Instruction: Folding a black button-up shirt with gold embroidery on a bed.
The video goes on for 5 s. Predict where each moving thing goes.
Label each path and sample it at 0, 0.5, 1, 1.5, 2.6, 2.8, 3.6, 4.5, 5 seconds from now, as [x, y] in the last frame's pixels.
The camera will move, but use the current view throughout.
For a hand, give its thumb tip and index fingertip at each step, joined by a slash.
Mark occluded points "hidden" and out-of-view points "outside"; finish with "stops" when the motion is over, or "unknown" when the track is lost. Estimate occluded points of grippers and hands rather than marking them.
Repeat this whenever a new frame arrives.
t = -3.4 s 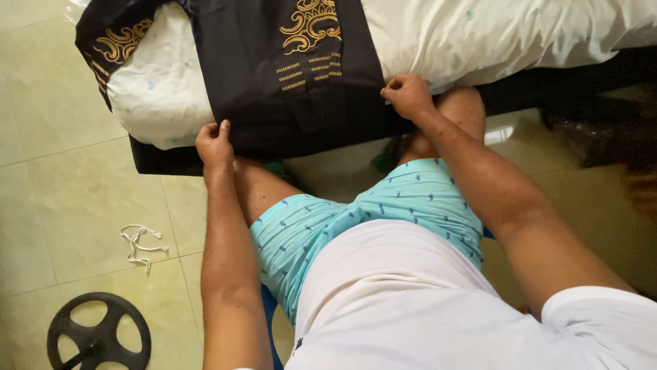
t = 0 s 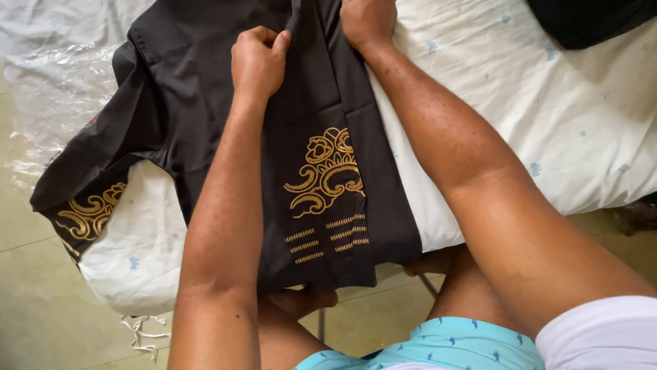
black shirt with gold embroidery: [293, 144] [290, 141] [289, 133] [280, 174] [281, 208] [273, 186] [291, 181] [299, 158] [339, 149]
left hand: [285, 30]/[277, 40] [291, 8]/[282, 14] [280, 25]/[259, 32] [222, 274]/[211, 277] [224, 279]/[226, 278] [204, 265]/[210, 265] [157, 120]/[167, 131] [188, 84]/[163, 66] [324, 100]/[282, 80]

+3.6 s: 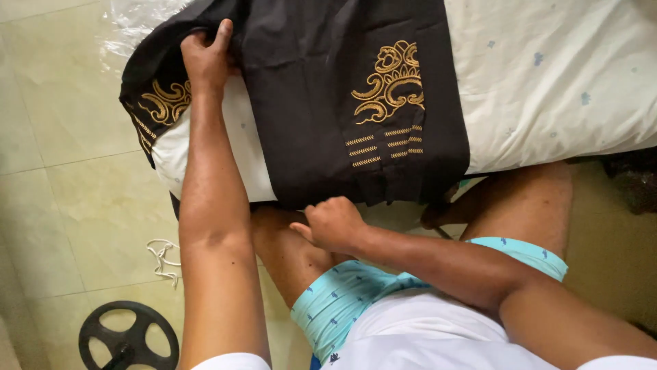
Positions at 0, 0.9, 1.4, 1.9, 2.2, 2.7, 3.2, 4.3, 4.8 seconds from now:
black shirt with gold embroidery: [339, 92] [348, 72] [385, 69] [365, 80] [363, 95] [373, 133] [376, 136] [365, 85] [362, 50]
left hand: [223, 23]/[228, 38] outside [376, 21]/[337, 1] [307, 105]/[297, 114] [318, 146]/[306, 152] [332, 189]/[326, 188] [332, 193]/[326, 191] [239, 88]/[241, 91] outside
right hand: [292, 229]/[316, 222] [314, 189]/[326, 195] [362, 181]/[369, 196] [347, 180]/[369, 191] [363, 178]/[374, 182] [380, 205]/[387, 196] [366, 205]/[370, 201] [464, 100]/[484, 80] [455, 96]/[474, 72]

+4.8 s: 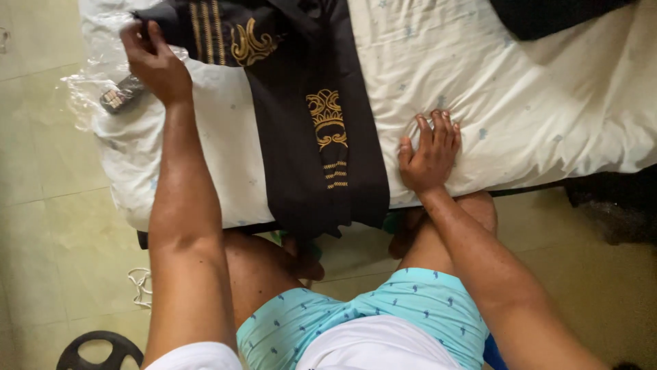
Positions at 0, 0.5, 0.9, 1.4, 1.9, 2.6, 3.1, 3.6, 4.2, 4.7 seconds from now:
black shirt with gold embroidery: [313, 98] [327, 132] [315, 89] [304, 83] [310, 87] [311, 86] [311, 79] [309, 77] [299, 77] [304, 82]
left hand: [150, 21]/[148, 26] [438, 58]/[433, 17] [246, 52]/[227, 56] [237, 29]/[235, 46] [237, 38]/[236, 40] [230, 25]/[234, 44] [224, 20]/[233, 44] [229, 22]/[239, 43] [267, 78]/[266, 92] [275, 123]/[278, 124]
right hand: [403, 137]/[420, 116] [406, 140]/[420, 120] [421, 108]/[435, 89] [475, 46]/[476, 33] [523, 45]/[524, 38] [338, 18]/[338, 1] outside [218, 12]/outside [219, 27]/outside [224, 27]/outside

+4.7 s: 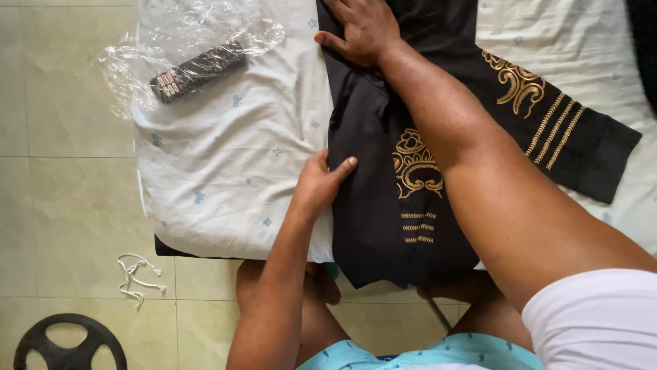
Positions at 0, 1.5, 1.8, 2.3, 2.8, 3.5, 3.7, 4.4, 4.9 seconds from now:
black shirt with gold embroidery: [395, 123] [429, 105] [430, 113] [439, 98] [437, 100] [401, 154] [407, 138] [391, 138] [387, 144]
left hand: [354, 158]/[350, 157] [386, 205]/[380, 209] [392, 223]/[388, 201] [400, 225]/[395, 202] [383, 237]/[371, 239] [371, 203]/[355, 199] [398, 178]/[385, 149] [342, 194]/[332, 192] [338, 205]/[332, 199]
right hand: [317, 37]/outside [351, 121]/[364, 84] [354, 151]/[371, 111] [346, 171]/[368, 129] [344, 177]/[366, 138] [445, 185]/[458, 164] [409, 168]/[429, 139] [435, 196]/[441, 194] [431, 206]/[437, 198]

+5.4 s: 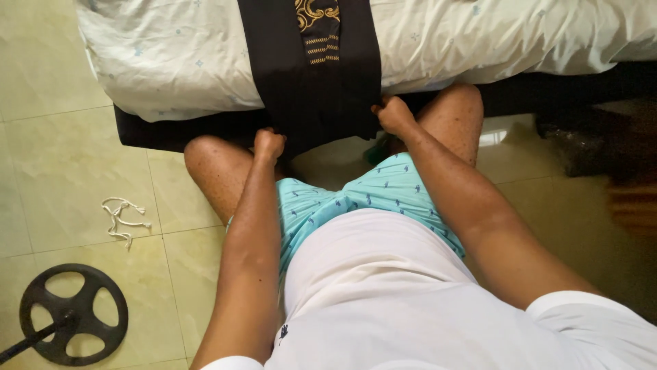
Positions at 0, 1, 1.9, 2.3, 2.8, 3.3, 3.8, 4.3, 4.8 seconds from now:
black shirt with gold embroidery: [313, 57] outside outside outside outside outside outside outside outside
left hand: [282, 137]/[277, 134] [290, 43]/[268, 16] outside outside outside outside outside outside outside
right hand: [373, 107]/[373, 101] [297, 46]/[302, 13] outside outside outside outside outside outside outside

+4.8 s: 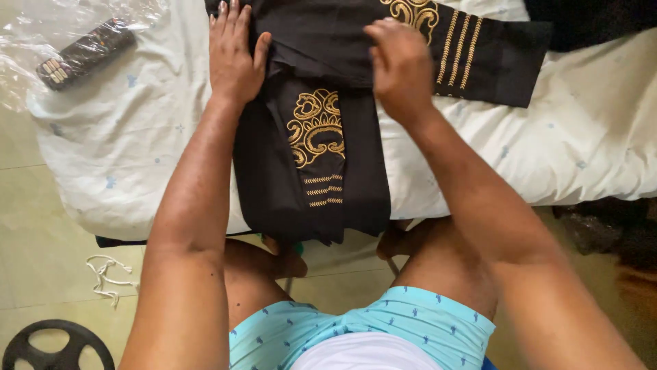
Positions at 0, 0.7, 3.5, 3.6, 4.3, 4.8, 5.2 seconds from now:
black shirt with gold embroidery: [313, 98] [312, 97] [330, 78] [314, 54] [314, 53] [312, 53] [308, 53]
left hand: [266, 32]/[245, 4] [267, 33]/outside outside [421, 12]/outside [424, 29]/outside stops
right hand: [377, 46]/[375, 25] [298, 42]/outside unknown

